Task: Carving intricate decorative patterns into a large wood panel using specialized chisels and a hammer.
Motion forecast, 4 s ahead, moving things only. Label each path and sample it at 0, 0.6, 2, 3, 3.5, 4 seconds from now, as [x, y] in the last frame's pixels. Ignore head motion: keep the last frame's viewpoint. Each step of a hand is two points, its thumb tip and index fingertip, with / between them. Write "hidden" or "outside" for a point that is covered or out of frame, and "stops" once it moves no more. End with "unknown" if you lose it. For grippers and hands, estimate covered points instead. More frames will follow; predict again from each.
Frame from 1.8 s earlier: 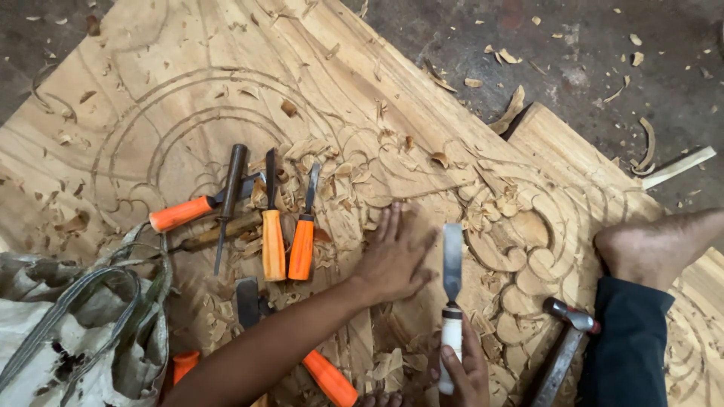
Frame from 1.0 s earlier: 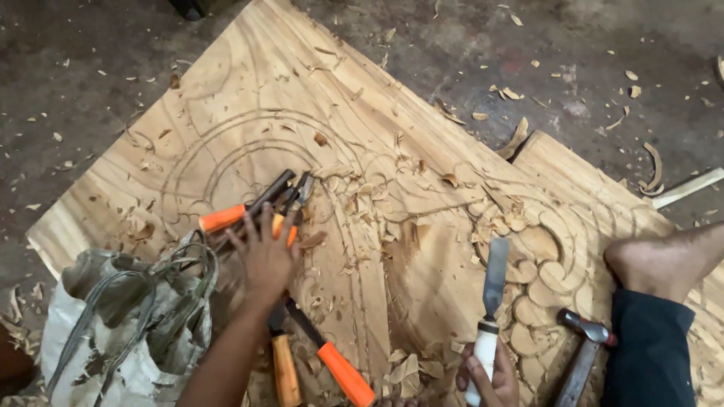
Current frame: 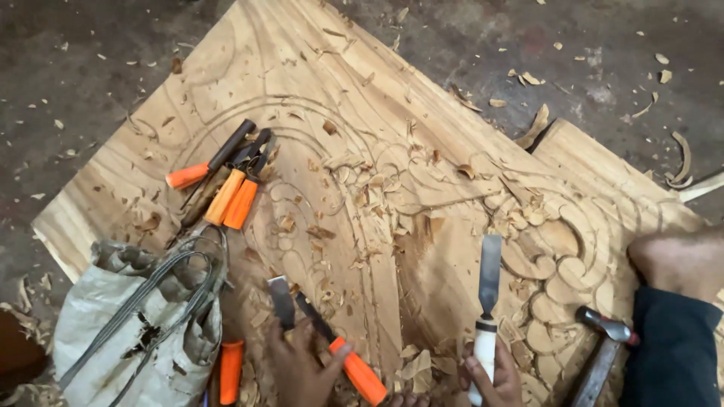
white-handled flat chisel: [486, 323] [511, 327] [479, 194] [512, 315] [530, 330] [529, 321]
wide chisel with tan wooden handle: [287, 328] [253, 273] [224, 218] [224, 218] [224, 218] hidden
orange-handled chisel with long dark blade: [340, 348] [252, 310] [235, 213] [235, 213] [235, 213] hidden
orange-handled chisel: [231, 371] [231, 371] hidden [247, 341] [262, 221] hidden
left hand: [344, 348]/[305, 322] [265, 286]/[269, 257] [279, 241]/[286, 233] [224, 380]/[232, 375] [250, 260]/[252, 263] [297, 129]/[307, 117]
right hand: [472, 361]/[477, 335] [485, 362]/[496, 338] [453, 224]/[470, 215] outside [494, 358]/[513, 341] [485, 346]/[511, 333]

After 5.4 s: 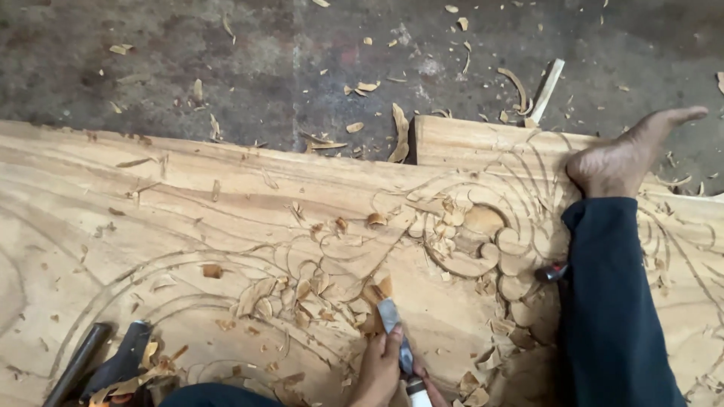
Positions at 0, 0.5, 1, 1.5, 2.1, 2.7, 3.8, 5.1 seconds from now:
white-handled flat chisel: [405, 362] [407, 357] [411, 366] [413, 361] [411, 364] [409, 368] [408, 378] [425, 348]
left hand: [399, 327]/[410, 348] [391, 308]/[404, 327] [391, 315]/[403, 335] [393, 310]/[404, 327] [390, 312]/[404, 329] [386, 316]/[399, 333] [393, 336]/[405, 354] [392, 307]/[410, 325]
right hand: [636, 119]/[614, 120] [684, 134]/[650, 144] [687, 130]/[677, 124] [696, 132]/[634, 124] [685, 151]/[645, 148] [700, 127]/[687, 128] [687, 138]/[684, 144] [495, 398]/[518, 359]

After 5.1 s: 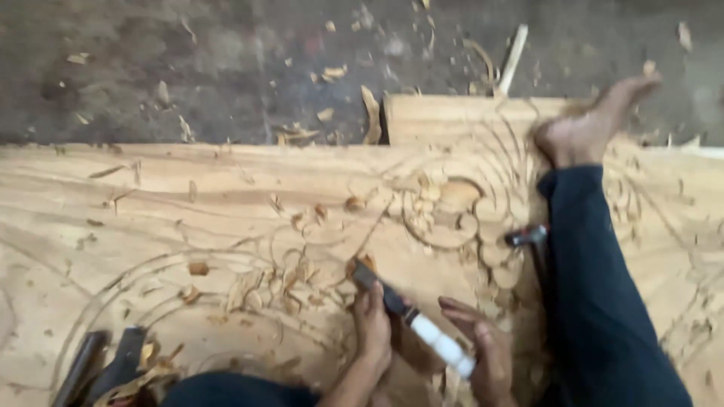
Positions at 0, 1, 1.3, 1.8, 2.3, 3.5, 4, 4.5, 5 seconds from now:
white-handled flat chisel: [411, 317] [406, 338] [406, 335] [421, 352] [413, 358] [421, 339] [433, 328] [426, 326] [423, 313]
left hand: [375, 282]/[395, 298] [380, 307]/[397, 318] [379, 303]/[395, 314] [382, 326]/[396, 332] [408, 321]/[419, 337] [406, 294]/[418, 313] [416, 301]/[428, 315] [405, 293]/[417, 309] [403, 273]/[413, 287]
right hand: [481, 356]/[501, 316] [429, 372]/[416, 333] [431, 367]/[418, 329] [451, 394]/[434, 354] [424, 396]/[414, 365] [431, 380]/[427, 344] [688, 70]/[620, 85] [670, 77]/[648, 85] [625, 80]/[665, 80]

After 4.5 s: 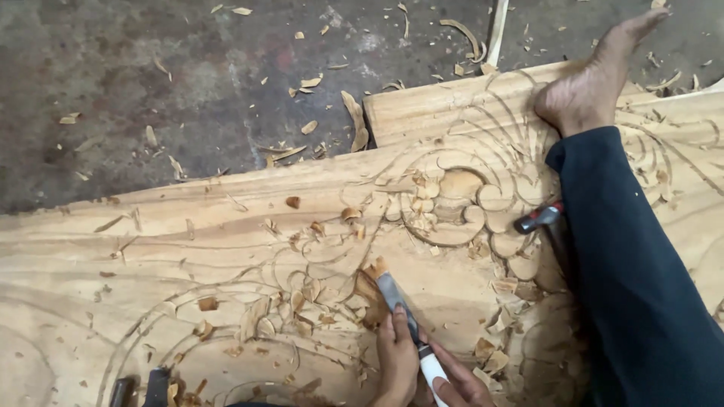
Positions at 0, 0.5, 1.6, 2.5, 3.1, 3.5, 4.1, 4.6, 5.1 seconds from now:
white-handled flat chisel: [420, 344] [414, 330] [417, 351] [405, 324] [405, 350] [406, 342] [402, 340] [431, 342] [413, 341]
left hand: [398, 308]/[413, 324] [392, 289]/[404, 302] [396, 312]/[412, 324] [377, 281]/[393, 294] [380, 313]/[393, 324] [378, 304]/[396, 314] [374, 297]/[391, 308] [393, 294]/[388, 286] [383, 311]/[395, 319]
right hand: [659, 24]/[643, 34] [605, 38]/[661, 25] [633, 26]/[657, 33] [419, 359]/[414, 317] [423, 387]/[416, 346] [426, 385]/[418, 343] [452, 371]/[445, 344] [441, 385]/[441, 336] [434, 381]/[434, 334]

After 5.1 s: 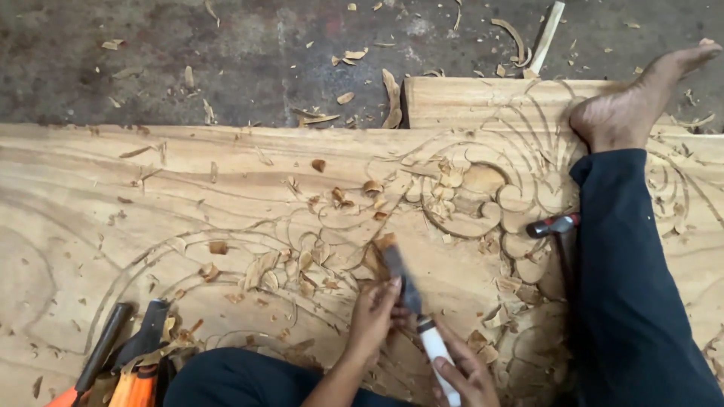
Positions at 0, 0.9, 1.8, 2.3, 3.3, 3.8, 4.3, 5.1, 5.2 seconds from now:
white-handled flat chisel: [422, 320] [417, 317] [430, 331] [422, 314] [434, 322] [427, 318] [498, 337] [446, 318] [447, 314]
left hand: [398, 286]/[408, 296] [391, 274]/[402, 287] [404, 292]/[417, 308] [391, 277]/[406, 284] [404, 290]/[421, 300] [395, 290]/[409, 294] [468, 320]/[466, 327] [435, 276]/[448, 295] [436, 275]/[448, 294]
right hand: [438, 360]/[442, 318] [434, 351]/[427, 315] [452, 371]/[440, 329] [440, 342]/[429, 307] [455, 354]/[438, 311] [454, 349]/[432, 310] [506, 388]/[498, 337] [457, 359]/[453, 325] [458, 355]/[454, 322]

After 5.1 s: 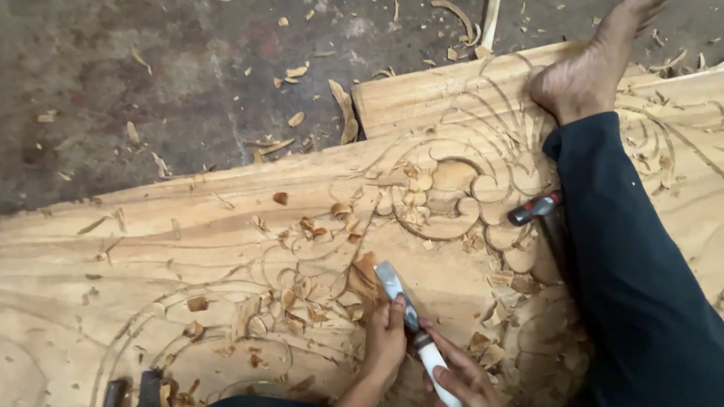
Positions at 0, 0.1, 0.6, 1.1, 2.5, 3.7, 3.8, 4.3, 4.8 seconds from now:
white-handled flat chisel: [420, 336] [420, 332] [417, 302] [418, 341] [410, 333] [420, 330] [417, 329] [422, 324] [411, 314]
left hand: [399, 297]/[416, 314] [400, 296]/[415, 313] [398, 270]/[415, 286] [399, 302]/[415, 319] [394, 289]/[409, 303] [401, 291]/[413, 307] [398, 288]/[412, 303] [397, 281]/[410, 296] [392, 277]/[406, 290]
right hand: [439, 375]/[433, 338] [439, 372]/[432, 335] [435, 352]/[430, 308] [544, 160]/[539, 143] [690, 2]/[606, 0] [435, 369]/[428, 327] [434, 366]/[426, 324] [487, 373]/[466, 345] [650, 41]/[609, 36]

